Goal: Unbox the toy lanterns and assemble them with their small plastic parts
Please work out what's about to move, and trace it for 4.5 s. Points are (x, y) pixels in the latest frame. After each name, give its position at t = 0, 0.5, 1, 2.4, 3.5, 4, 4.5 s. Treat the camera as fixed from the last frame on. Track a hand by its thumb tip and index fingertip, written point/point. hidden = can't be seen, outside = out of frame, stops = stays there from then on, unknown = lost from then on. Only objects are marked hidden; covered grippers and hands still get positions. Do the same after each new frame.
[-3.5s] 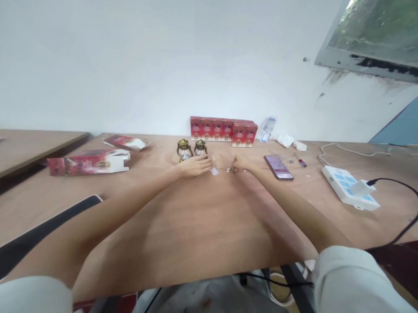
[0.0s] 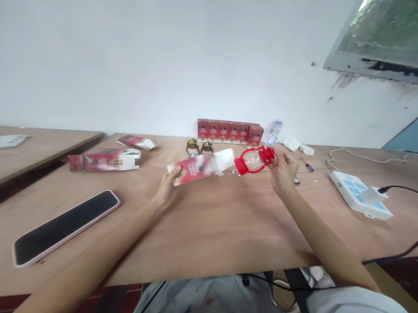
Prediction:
red printed lantern box: (199, 167) (195, 171) hidden (192, 129) (191, 138) (110, 163) (105, 162)
red toy lantern: (253, 160) (242, 188) stops
right hand: (274, 150)/(270, 152) (248, 174)/(246, 175) (248, 178)/(248, 169) (223, 140)/(215, 122) (222, 156)/(220, 135) (228, 160)/(225, 153) (242, 184)/(235, 175)

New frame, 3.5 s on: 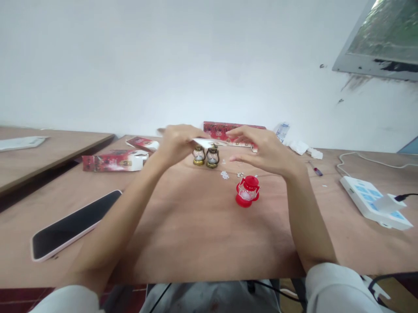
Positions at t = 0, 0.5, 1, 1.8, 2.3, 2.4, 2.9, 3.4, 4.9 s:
red printed lantern box: (199, 141) (120, 163) (115, 162) (115, 159) stops
red toy lantern: (248, 191) (248, 191) (245, 190) (213, 192) (211, 187) (209, 185) (216, 195) (212, 194) (200, 178)
thin wire lantern handle: hidden hidden hidden (218, 187) (224, 185) (233, 180) (233, 182) (234, 189) hidden
left hand: (199, 137)/(205, 138) (127, 164)/(138, 156) (131, 161)/(131, 159) (214, 202)/(212, 185) (212, 198)/(208, 180) (211, 197)/(209, 179) (215, 207)/(216, 188) (211, 199)/(213, 187) (200, 183)/(188, 171)
right hand: (229, 158)/(227, 138) (234, 163)/(232, 156) (248, 187)/(241, 178) (217, 205)/(218, 201) (228, 195)/(228, 195) (239, 184)/(237, 187) (235, 180)/(236, 184) (236, 179)/(236, 181) (235, 162)/(235, 162)

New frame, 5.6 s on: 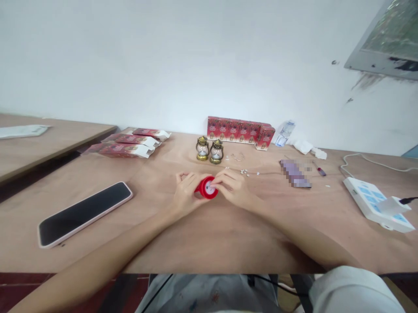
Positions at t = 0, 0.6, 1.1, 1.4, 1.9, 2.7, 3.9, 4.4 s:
red toy lantern: (207, 187) (206, 184) (206, 185) (206, 186) (207, 187) (209, 187) (211, 194) (213, 196)
left hand: (213, 193)/(211, 178) (209, 191)/(208, 176) (213, 192)/(211, 176) (214, 194)/(212, 177) (214, 196)/(213, 177) (214, 194)/(213, 178) (215, 198)/(217, 183) (216, 200)/(219, 186)
right hand: (214, 184)/(211, 188) (229, 157)/(228, 158) (215, 184)/(211, 184) (215, 189)/(209, 189) (219, 193)/(210, 193) (226, 176)/(222, 176) (219, 195)/(216, 197) (219, 196)/(218, 196)

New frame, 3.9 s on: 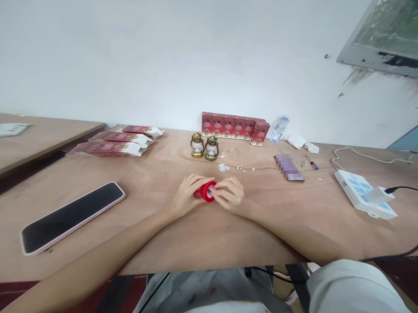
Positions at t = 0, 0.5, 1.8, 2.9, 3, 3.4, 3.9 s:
red toy lantern: (206, 191) (209, 193) (209, 193) (210, 188) (210, 188) (210, 187) (211, 180)
left hand: (211, 195)/(213, 180) (212, 197)/(215, 183) (211, 198)/(214, 181) (213, 194)/(215, 177) (212, 194)/(214, 177) (213, 194)/(214, 178) (214, 186)/(214, 172)
right hand: (214, 193)/(212, 194) (215, 193)/(214, 194) (216, 192)/(213, 192) (218, 190)/(215, 188) (218, 190)/(215, 188) (218, 189)/(214, 187) (221, 180)/(221, 183)

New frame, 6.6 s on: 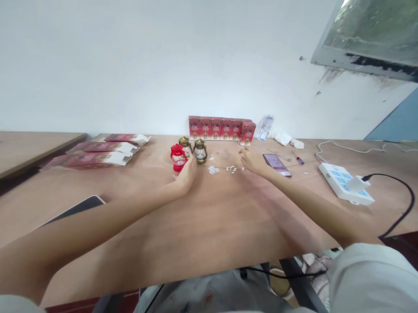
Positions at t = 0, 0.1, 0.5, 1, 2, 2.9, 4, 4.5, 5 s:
red printed lantern box: (248, 132) (248, 132) (241, 133) (245, 138) (212, 185) (214, 183) (220, 181) (190, 164) (188, 180)
red toy lantern: hidden hidden hidden hidden hidden hidden hidden (255, 166) (245, 177)
right hand: (244, 156)/(240, 153) (245, 143)/(241, 140) (240, 133)/(241, 119) (252, 138)/(258, 127) (231, 184)/(229, 172) (240, 178)/(236, 169) (233, 179)/(232, 179) (270, 155)/(271, 156) (252, 162)/(251, 161)

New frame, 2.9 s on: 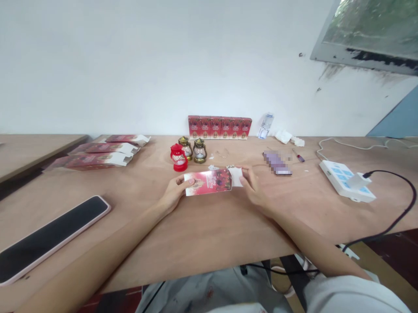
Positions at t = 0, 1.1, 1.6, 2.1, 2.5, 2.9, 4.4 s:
red printed lantern box: (210, 182) (214, 180) (188, 163) (186, 179) (195, 190) (193, 186) (181, 180)
red toy lantern: hidden hidden (254, 164) (244, 176) stops
left hand: (195, 180)/(197, 175) (197, 186)/(194, 172) (174, 169)/(165, 158) (193, 189)/(175, 163) (208, 201)/(207, 183) (206, 198)/(213, 186) (204, 199)/(220, 203)
right hand: (239, 176)/(235, 167) (233, 178)/(232, 178) (269, 154)/(271, 154) (251, 160)/(250, 159) (219, 202)/(218, 189) (213, 204)/(219, 188) (219, 187)/(222, 193)

